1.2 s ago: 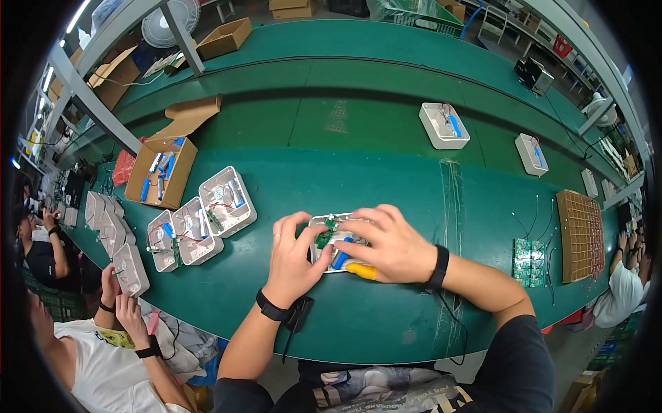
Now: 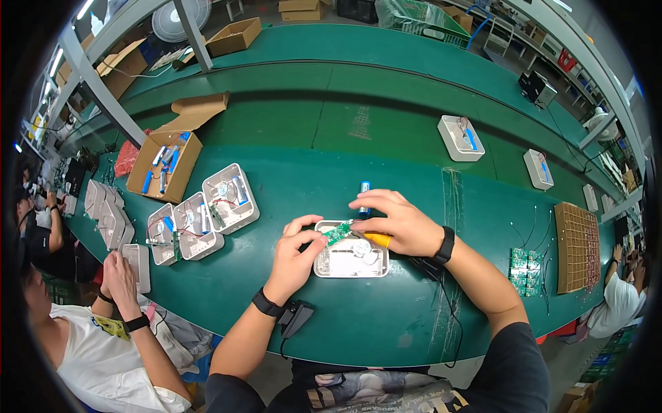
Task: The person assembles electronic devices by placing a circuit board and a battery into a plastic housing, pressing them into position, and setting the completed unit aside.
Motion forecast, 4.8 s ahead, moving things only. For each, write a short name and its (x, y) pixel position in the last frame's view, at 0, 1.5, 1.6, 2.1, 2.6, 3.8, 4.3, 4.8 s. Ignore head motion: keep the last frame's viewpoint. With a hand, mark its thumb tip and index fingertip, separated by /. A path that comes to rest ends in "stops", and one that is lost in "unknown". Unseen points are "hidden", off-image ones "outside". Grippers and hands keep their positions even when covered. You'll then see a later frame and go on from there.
white plastic housing: (351, 251) (365, 270) (366, 270) (368, 270) (369, 270) (341, 268) (335, 256) (332, 257)
green circuit board: (337, 233) (338, 257) (339, 257) (340, 255) (340, 253) (338, 247) (328, 236) (331, 237)
blue battery: (364, 196) (364, 196) (364, 196) (364, 196) (364, 196) (355, 203) (355, 251) (350, 254)
left hand: (324, 242)/(325, 240) (343, 265)/(334, 256) (343, 265)/(334, 258) (341, 263)/(333, 262) (339, 262)/(334, 260) (331, 256)/(325, 254) (324, 248)/(317, 246) (326, 250)/(320, 249)
right hand: (366, 227)/(359, 214) (367, 256)/(359, 248) (369, 257)/(360, 249) (370, 256)/(362, 251) (370, 247)/(360, 243) (372, 227)/(362, 215) (358, 252)/(352, 236) (355, 251)/(355, 239)

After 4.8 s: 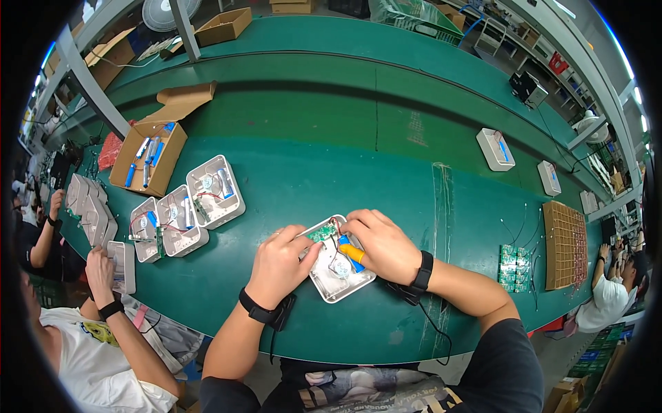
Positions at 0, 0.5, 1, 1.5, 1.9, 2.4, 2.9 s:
white plastic housing: (335, 259) (358, 233) (414, 121) stops
green circuit board: (322, 233) (325, 207) hidden hidden hidden hidden hidden
blue battery: (352, 255) (373, 227) (426, 122) stops
white plastic housing: (215, 191) (215, 190) (299, 205) (329, 219) (330, 221) (326, 227) (326, 241)
blue battery: (225, 183) (226, 182) (315, 205) (344, 233) (340, 236) (335, 243) (367, 192)
green circuit board: (202, 210) (233, 213) (268, 217) (304, 220) (304, 213) (304, 219) (304, 224)
left hand: (317, 247)/(310, 246) (265, 213)/(246, 197) (321, 254)/(321, 235) (326, 264)/(331, 255) (323, 260)/(323, 251) (310, 236)/(305, 221) (300, 230)/(297, 221)
right hand: (347, 248)/(347, 235) (364, 264)/(369, 262) (399, 178)/(396, 162) (352, 248)/(351, 222) (349, 249)/(353, 227) (344, 246)/(350, 236) (375, 178)/(366, 182)

